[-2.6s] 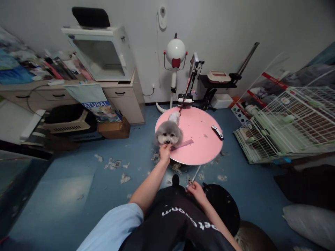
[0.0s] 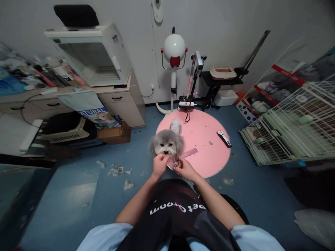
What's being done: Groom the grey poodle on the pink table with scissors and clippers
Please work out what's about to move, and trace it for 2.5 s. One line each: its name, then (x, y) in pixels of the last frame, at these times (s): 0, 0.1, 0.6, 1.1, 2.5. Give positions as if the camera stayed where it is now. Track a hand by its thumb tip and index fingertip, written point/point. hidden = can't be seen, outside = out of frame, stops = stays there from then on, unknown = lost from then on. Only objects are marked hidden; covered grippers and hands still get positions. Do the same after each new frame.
right hand: (175, 168)/(174, 163) (173, 169)/(173, 163) (167, 173)/(169, 166) (162, 172)/(164, 165) unknown

